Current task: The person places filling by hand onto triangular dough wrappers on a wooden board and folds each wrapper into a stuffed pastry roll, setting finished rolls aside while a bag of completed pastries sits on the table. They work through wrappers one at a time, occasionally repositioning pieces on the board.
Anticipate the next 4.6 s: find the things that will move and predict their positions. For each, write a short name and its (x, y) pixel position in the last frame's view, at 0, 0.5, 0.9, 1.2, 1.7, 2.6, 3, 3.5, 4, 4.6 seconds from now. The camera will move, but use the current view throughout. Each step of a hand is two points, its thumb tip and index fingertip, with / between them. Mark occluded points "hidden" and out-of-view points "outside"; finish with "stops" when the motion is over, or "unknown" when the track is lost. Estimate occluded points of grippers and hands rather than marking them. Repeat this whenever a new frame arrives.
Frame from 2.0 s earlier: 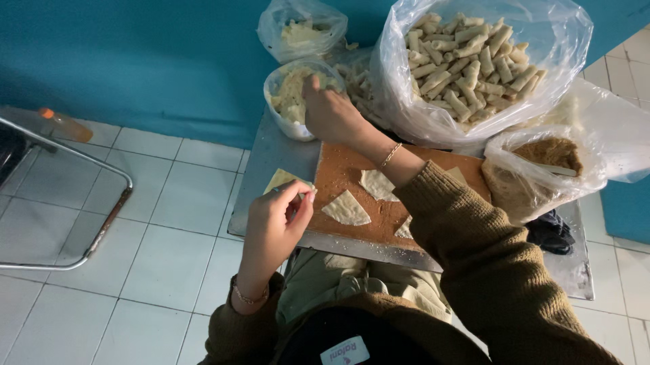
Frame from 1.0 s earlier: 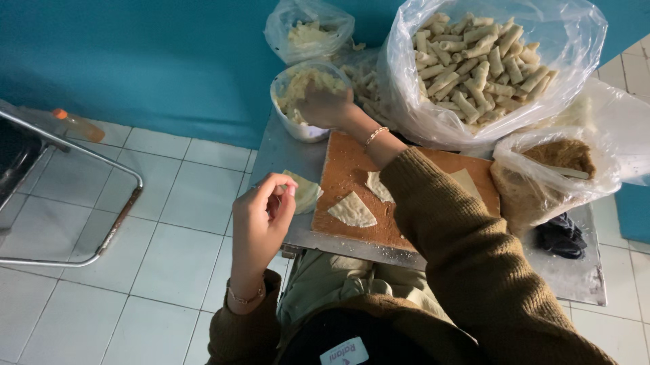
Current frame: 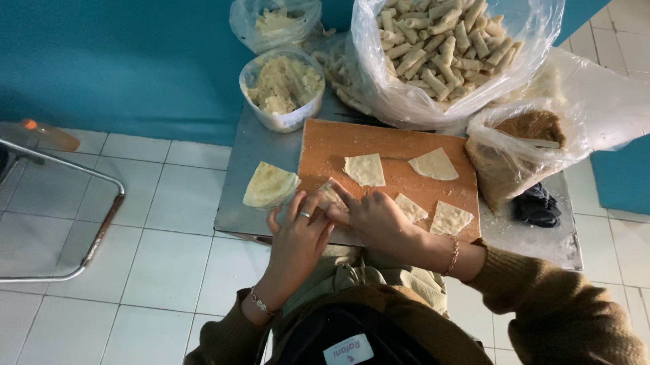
left hand: (331, 228)/(328, 210) (330, 227)/(334, 201) (330, 226)/(332, 207) (337, 225)/(333, 204) (387, 245)/(391, 220) (384, 245)/(388, 221) (404, 248)/(406, 220) (420, 258)/(428, 238) stops
right hand: (345, 221)/(335, 202) (342, 225)/(321, 195) (356, 207)/(336, 189) (416, 195)/(409, 171) (415, 232)/(407, 200) (408, 235)/(393, 213) (475, 226)/(476, 206) (437, 244)/(430, 220) (452, 245)/(442, 225) (466, 220)/(449, 195)

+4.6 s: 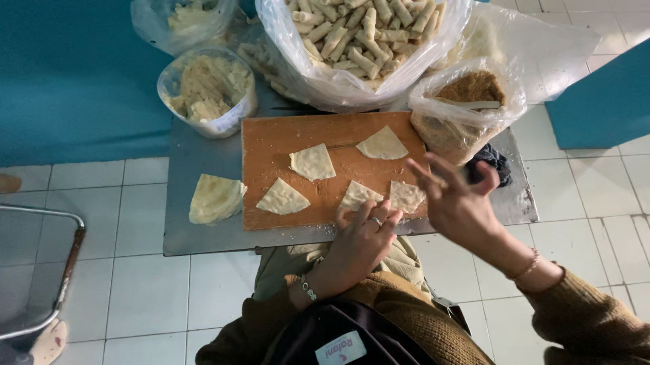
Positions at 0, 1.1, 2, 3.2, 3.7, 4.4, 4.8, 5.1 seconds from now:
left hand: (393, 239)/(398, 211) (367, 257)/(366, 245) (310, 200)/(310, 183) (320, 191)/(323, 169) (318, 190)/(318, 177) (316, 192)/(322, 174) (369, 192)/(370, 172) (376, 179)/(379, 158)
right hand: (431, 189)/(410, 168) (194, 99)/(200, 90) (319, 132)/(321, 117) (344, 156)/(321, 139) (337, 186)/(312, 170) (357, 150)/(337, 130) (407, 142)/(394, 123) (399, 160)/(380, 136)

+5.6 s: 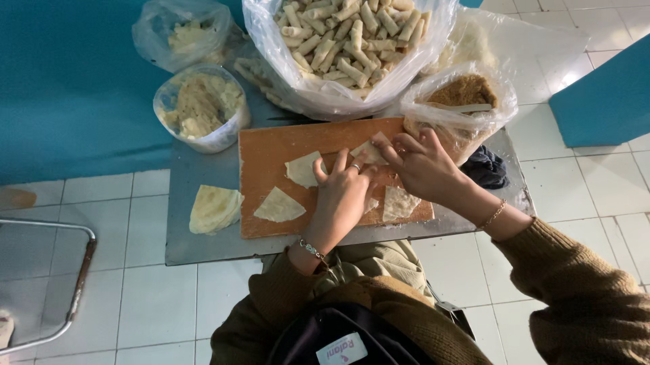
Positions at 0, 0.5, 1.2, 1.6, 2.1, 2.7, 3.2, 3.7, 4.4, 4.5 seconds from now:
small pale plastic spoon: (471, 107) (471, 107) (471, 107) (471, 107) (471, 107) (468, 109) (465, 109) (460, 111) (453, 90) (449, 86)
left hand: (372, 181)/(374, 169) (373, 178)/(378, 161) (318, 193)/(317, 183) (310, 190)/(309, 188) (297, 189)/(296, 177) (238, 188)/(230, 161) (242, 187)/(240, 163) (256, 189)/(255, 165) stops
right hand: (389, 169)/(372, 142) (404, 149)/(389, 131) (338, 180)/(315, 154) (332, 172)/(322, 165) (316, 197)/(296, 181) (408, 141)/(415, 127) (457, 129)/(468, 105) (470, 112)/(477, 109) (463, 84)/(476, 82) (454, 77)/(467, 79)

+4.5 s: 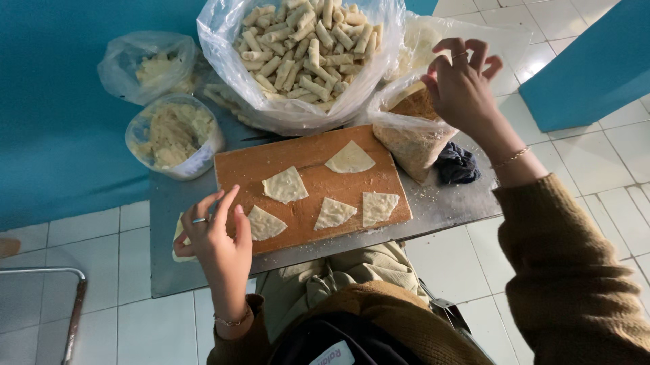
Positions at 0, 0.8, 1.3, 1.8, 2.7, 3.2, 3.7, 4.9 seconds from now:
small pale plastic spoon: (414, 88) (431, 110) (452, 97) (366, 190) (393, 187) (403, 190) (403, 188) (373, 140)
left hand: (240, 210)/(237, 189) (238, 210)/(236, 190) (254, 212)/(253, 191) (322, 227)/(332, 207) (335, 232)/(351, 213) (357, 222)/(383, 207) (360, 231)/(381, 212) (329, 179)/(344, 154)
right hand: (419, 79)/(431, 79) (435, 100)/(438, 98) (478, 86)/(476, 96) (390, 178)/(390, 173) (418, 176)/(423, 176) (429, 181)/(431, 182) (432, 178)/(432, 178) (396, 131)/(399, 130)

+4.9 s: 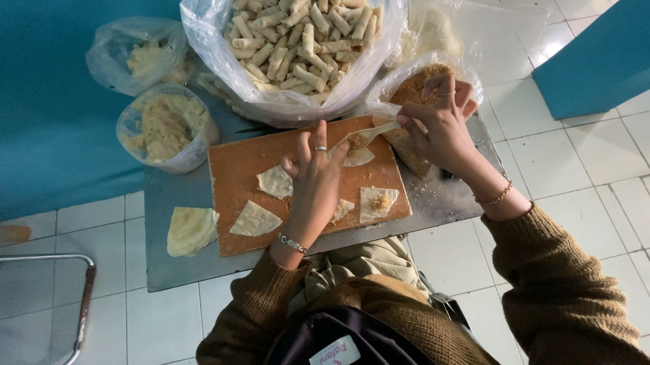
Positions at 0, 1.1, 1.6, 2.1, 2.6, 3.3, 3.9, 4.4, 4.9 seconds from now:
small pale plastic spoon: (374, 132) (306, 163) (303, 161) (303, 158) (278, 200) (279, 200) (278, 203) (316, 176) (441, 98)
left hand: (328, 171)/(344, 145) (273, 210)/(291, 178) (267, 209)/(286, 181) (267, 208)/(279, 178) (243, 238)/(261, 216) (249, 244)/(265, 214) (255, 247)/(270, 216) (255, 229)/(253, 223) (253, 227)/(237, 223)
right hand: (399, 122)/(401, 120) (332, 156)/(327, 151) (330, 153)/(327, 149) (331, 150)/(330, 147) (306, 191)/(303, 186) (313, 193)/(308, 188) (316, 199)/(307, 195) (358, 169)/(356, 163) (379, 183)/(371, 160)

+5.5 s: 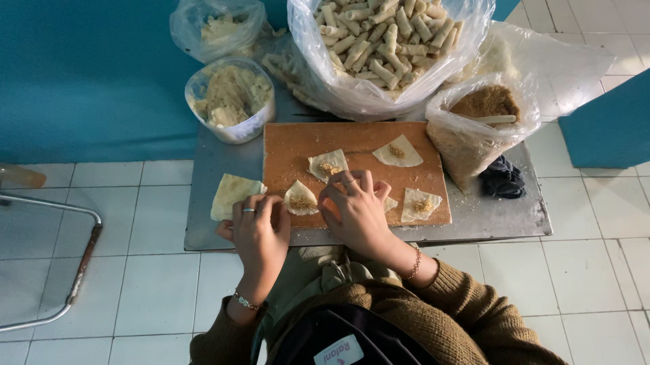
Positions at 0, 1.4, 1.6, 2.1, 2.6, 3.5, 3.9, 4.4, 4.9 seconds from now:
triangular dough wrapper: (301, 199) (299, 197) (300, 198) (299, 199) (299, 193) (299, 192) (300, 194) (295, 190) (294, 186)
left hand: (283, 209)/(279, 203) (291, 216)/(297, 203) (290, 215)/(297, 204) (293, 209)/(297, 202) (295, 207)/(296, 202) (298, 202)/(294, 199) (299, 206)/(296, 200) (289, 201)/(286, 193) (283, 200)/(290, 188)
right hand: (323, 212)/(323, 202) (320, 208)/(302, 196) (318, 220)/(304, 191) (303, 224)/(298, 187) (307, 208)/(305, 192) (311, 204)/(302, 199) (306, 211)/(304, 198) (304, 203)/(300, 197) (310, 205)/(298, 190)

